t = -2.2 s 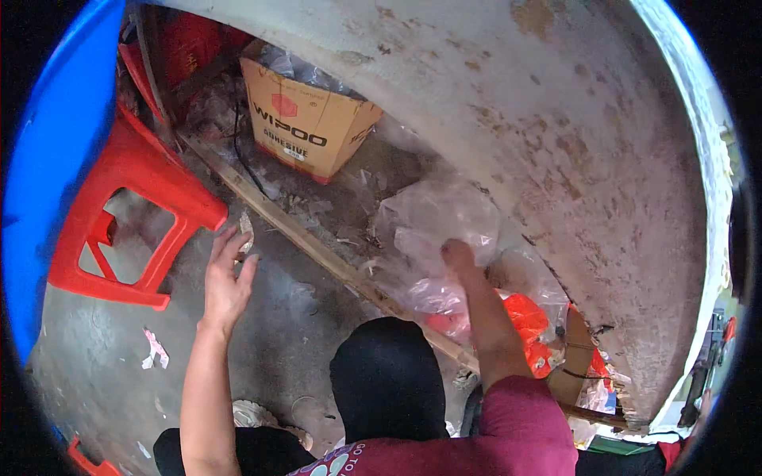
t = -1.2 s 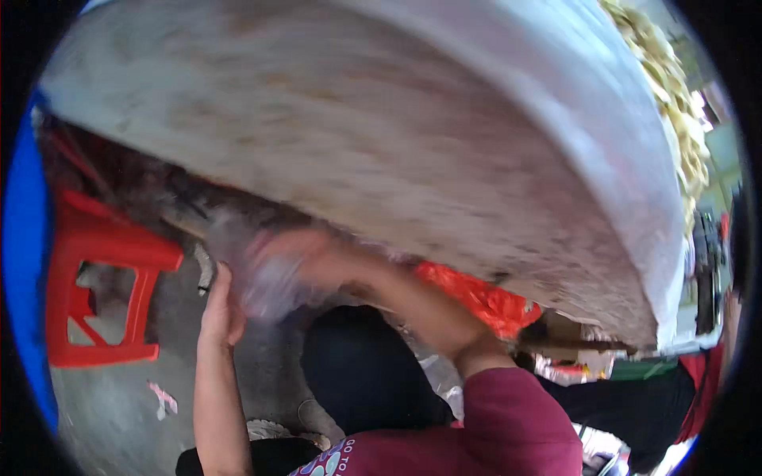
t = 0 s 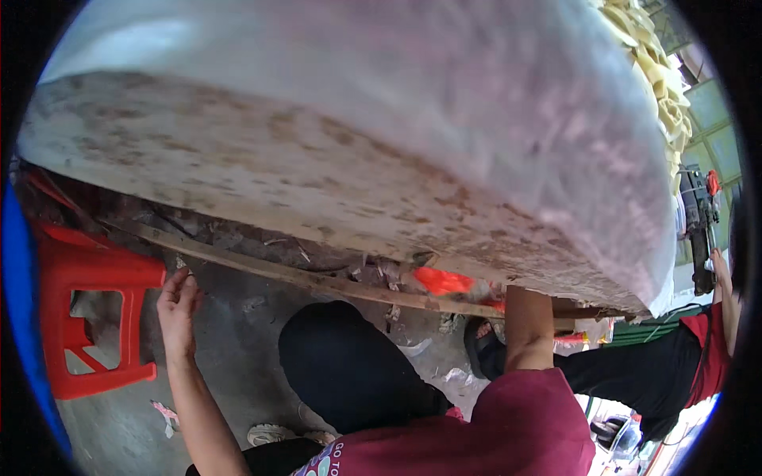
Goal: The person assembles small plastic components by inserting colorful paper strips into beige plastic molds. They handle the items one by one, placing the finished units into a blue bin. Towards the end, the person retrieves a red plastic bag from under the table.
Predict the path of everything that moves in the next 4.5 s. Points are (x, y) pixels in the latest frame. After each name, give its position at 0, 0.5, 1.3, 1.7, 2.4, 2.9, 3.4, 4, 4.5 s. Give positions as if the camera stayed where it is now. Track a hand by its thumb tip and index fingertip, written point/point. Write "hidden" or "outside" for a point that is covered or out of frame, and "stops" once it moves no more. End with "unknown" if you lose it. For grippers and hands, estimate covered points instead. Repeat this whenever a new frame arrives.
large red plastic bag with white label: hidden (190, 237) (171, 272) (177, 260) (179, 257) (176, 257) (191, 255) (251, 259) (284, 273)
small red plastic bag: hidden hidden (270, 179) (424, 212) (427, 233) (280, 137) (168, 76) (198, 86) (83, 133)
clear plastic bag: hidden (366, 220) (366, 220) (366, 220) (411, 244) (208, 112) (240, 108) (156, 127) (172, 254)
left hand: (192, 282)/(187, 271) (211, 264)/(200, 249) (142, 317)/(147, 297) (140, 303)/(155, 279) (143, 300)/(153, 280) (162, 298)/(164, 284) (185, 292)/(186, 286) (279, 301)/(276, 264) (178, 274)/(159, 270)

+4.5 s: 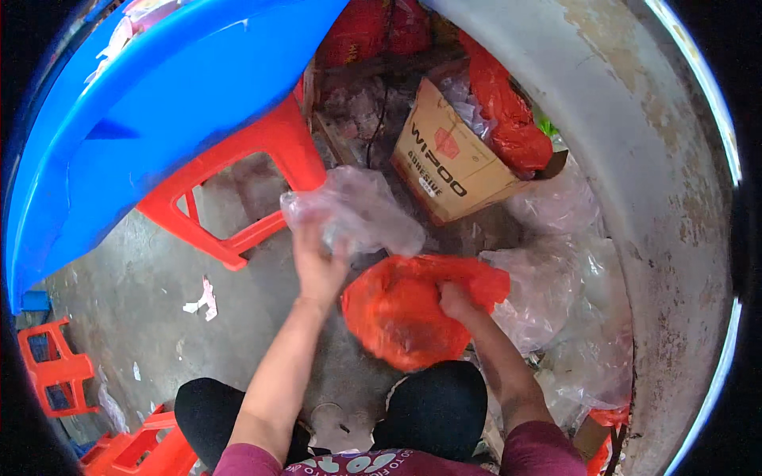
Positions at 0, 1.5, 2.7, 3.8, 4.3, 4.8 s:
large red plastic bag with white label: (414, 307) (386, 296) (371, 316) hidden hidden hidden
clear plastic bag: (351, 212) (473, 110) hidden hidden hidden hidden
left hand: (359, 244)/(342, 221) (310, 286)/(314, 279) (205, 464)/(205, 449) unknown
right hand: (440, 293)/(438, 289) (550, 143)/(550, 142) (380, 330)/(375, 323) (186, 406)/(189, 389) unknown

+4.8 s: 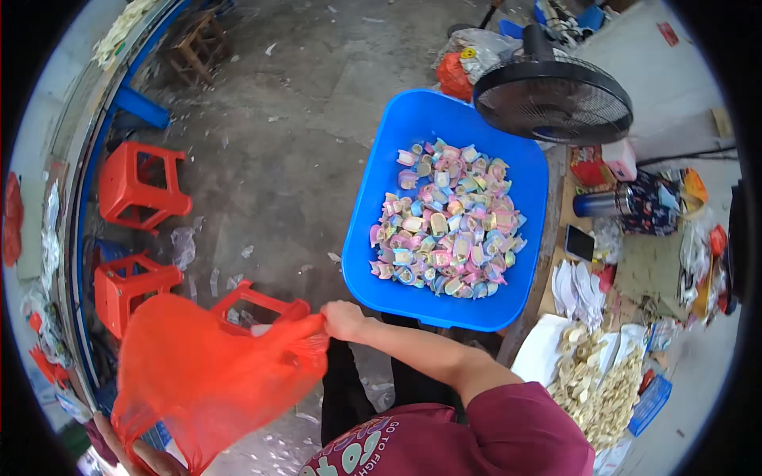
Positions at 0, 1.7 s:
large red plastic bag with white label: (214, 375) (294, 277)
left hand: (112, 454)/(95, 418) (391, 318)/(396, 321)
right hand: (323, 322)/(318, 300) (337, 203)/(328, 203)

